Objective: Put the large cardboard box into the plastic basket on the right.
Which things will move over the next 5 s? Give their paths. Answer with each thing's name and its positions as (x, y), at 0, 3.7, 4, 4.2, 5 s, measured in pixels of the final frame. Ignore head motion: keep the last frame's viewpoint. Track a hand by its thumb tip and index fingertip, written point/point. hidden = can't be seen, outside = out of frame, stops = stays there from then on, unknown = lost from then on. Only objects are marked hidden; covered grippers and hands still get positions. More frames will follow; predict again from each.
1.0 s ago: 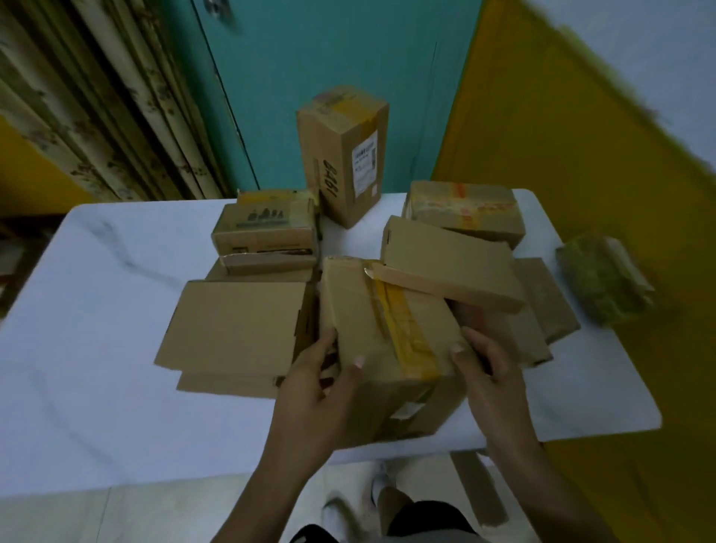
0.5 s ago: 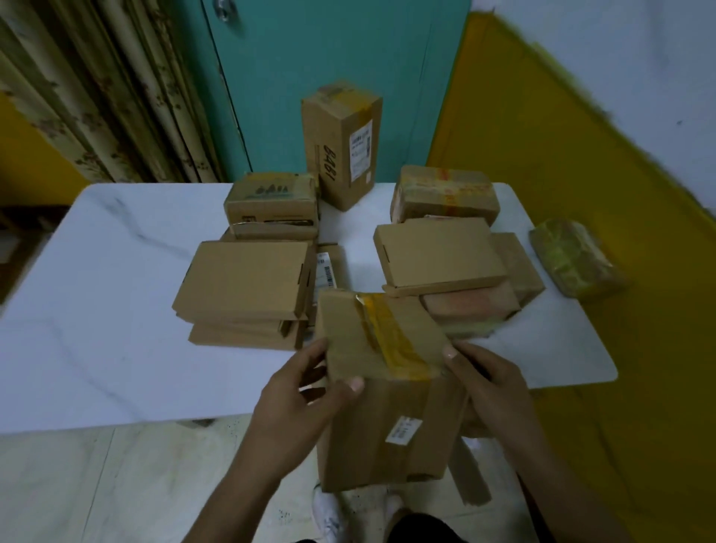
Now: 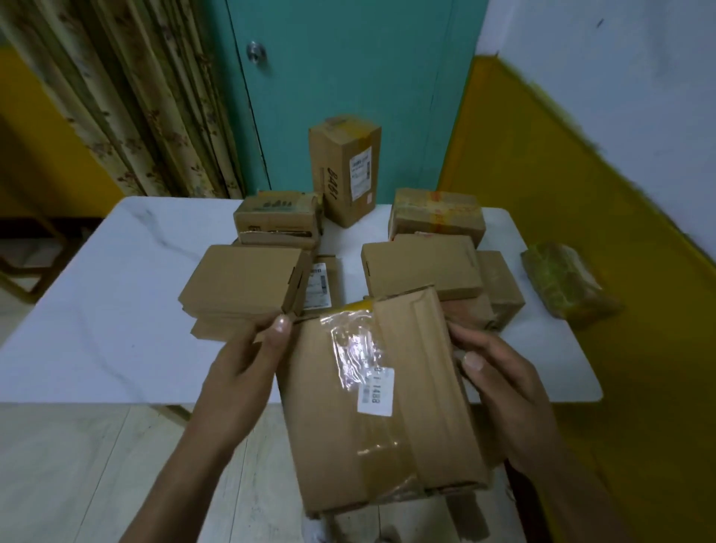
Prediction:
large taped cardboard box with red-marked label: (378, 401) (384, 438) (366, 369) (399, 361) (459, 300)
right hand: (463, 353)/(439, 321) (489, 454)/(441, 375) (458, 497)/(439, 378) (435, 493)/(499, 316) (521, 385)/(472, 309)

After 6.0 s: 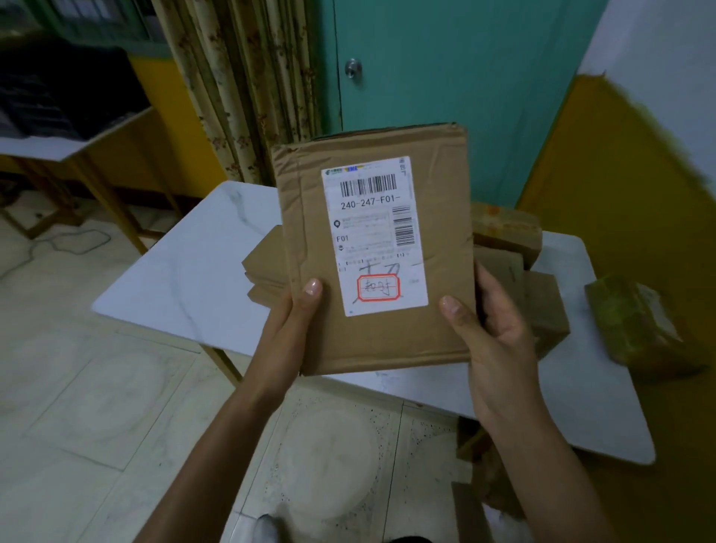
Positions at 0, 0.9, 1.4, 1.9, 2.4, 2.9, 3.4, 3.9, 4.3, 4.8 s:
large taped cardboard box with red-marked label: (377, 249) outside outside outside outside outside outside (10, 34) (53, 60) (77, 68)
left hand: (319, 275)/(326, 264) outside outside outside outside outside outside outside (39, 57)/(45, 61) (62, 62)/(69, 74)
right hand: (443, 306)/(460, 254) outside outside outside outside outside outside (19, 44)/(40, 36) (51, 73)/(68, 54) (90, 79)/(90, 65)

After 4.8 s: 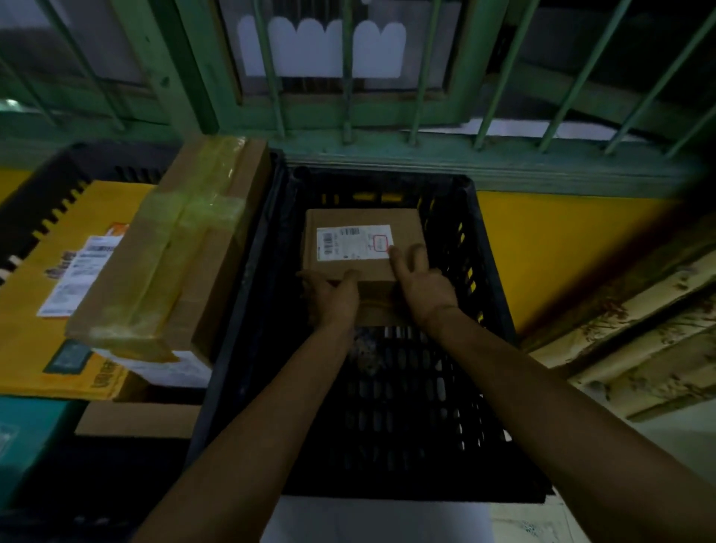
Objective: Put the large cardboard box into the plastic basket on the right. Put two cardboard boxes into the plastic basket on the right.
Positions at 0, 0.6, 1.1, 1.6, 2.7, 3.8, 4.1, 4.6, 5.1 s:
large taped cardboard box with red-marked label: (364, 257) (374, 273) hidden hidden hidden hidden hidden hidden hidden
left hand: (357, 269)/(313, 264) (384, 215)/(367, 232) unknown
right hand: (407, 288)/(396, 243) (436, 299)/(450, 262) unknown

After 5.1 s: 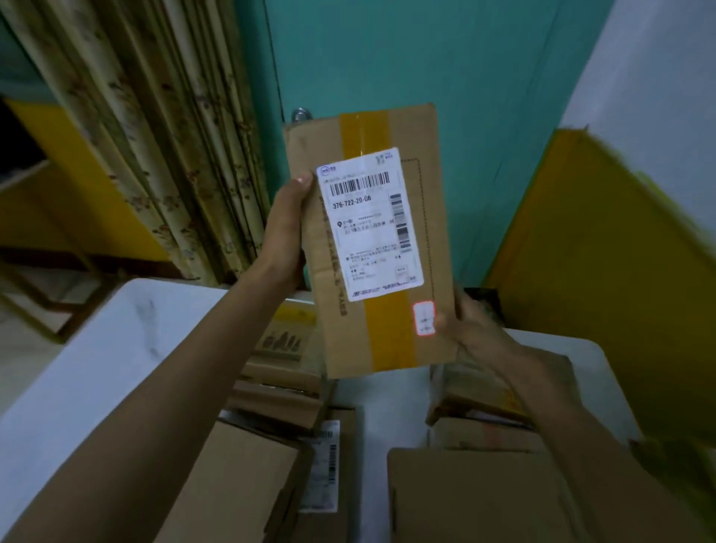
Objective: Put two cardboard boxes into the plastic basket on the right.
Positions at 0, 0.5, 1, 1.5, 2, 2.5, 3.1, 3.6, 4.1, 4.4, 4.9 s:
tall cardboard box with yellow tape: (373, 241) (250, 357) (169, 396) (70, 381) outside outside outside outside outside outside outside
left hand: (317, 178)/(344, 190) (100, 301)/(189, 286) outside/(78, 326) outside outside outside outside outside outside outside outside
right hand: (437, 324)/(414, 276) (217, 521)/(277, 397) outside/(193, 436) (24, 525)/(97, 426) outside outside outside outside outside outside outside

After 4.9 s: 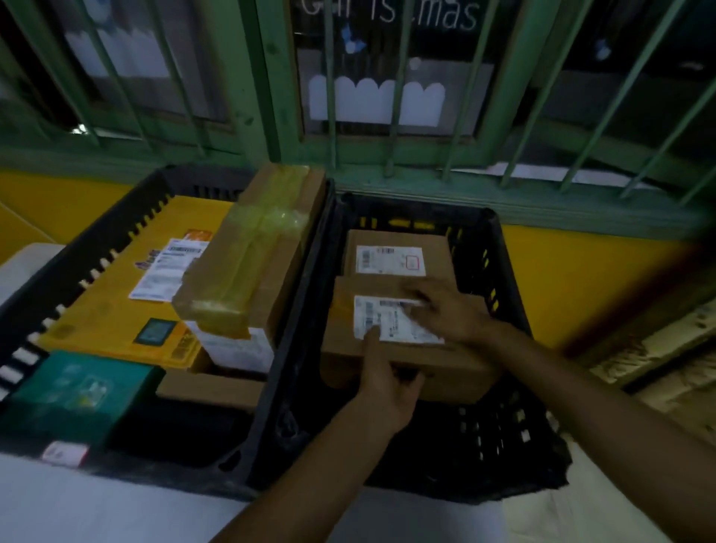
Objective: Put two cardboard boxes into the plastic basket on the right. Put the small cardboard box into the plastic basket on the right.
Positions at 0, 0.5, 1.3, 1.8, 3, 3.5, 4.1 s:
tall cardboard box with yellow tape: (408, 338) (403, 340) (415, 353) (400, 355) hidden hidden hidden
left hand: (382, 319)/(403, 320) (385, 338)/(408, 343) (361, 326)/(388, 317) (387, 315)/(397, 318) unknown
right hand: (407, 306)/(404, 285) (417, 315)/(447, 281) (394, 404)/(408, 335) (421, 358)/(431, 334) unknown

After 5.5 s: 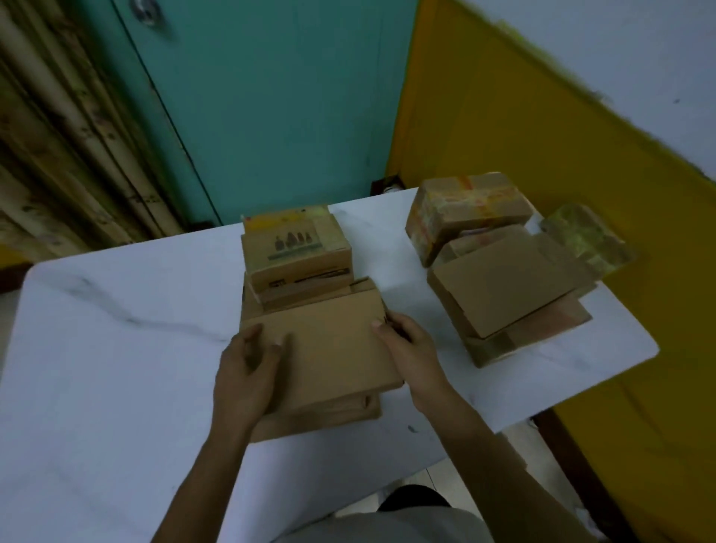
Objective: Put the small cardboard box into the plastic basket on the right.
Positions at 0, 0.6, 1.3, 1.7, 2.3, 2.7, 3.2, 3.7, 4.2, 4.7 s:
small flat cardboard mailer box: (322, 349) (319, 339) (329, 242) (273, 241) (332, 271) (332, 309) (236, 339) (281, 290) (319, 279) (207, 407)
left hand: (284, 334)/(259, 321) (340, 380)/(324, 317) (283, 299)/(183, 289) (294, 292)/(272, 265) (286, 322)/(217, 306) (293, 390)/(274, 364) (220, 494)/(150, 436) (261, 425)/(208, 361) (316, 401)/(263, 347) outside/(138, 504)
right hand: (376, 320)/(377, 312) (368, 286)/(360, 289) (377, 303)/(387, 261) (380, 242)/(430, 166) (415, 260)/(399, 231) (373, 272)/(369, 230) (293, 399)/(299, 297) (350, 394)/(351, 271) (384, 369)/(381, 250) (305, 486)/(273, 355)

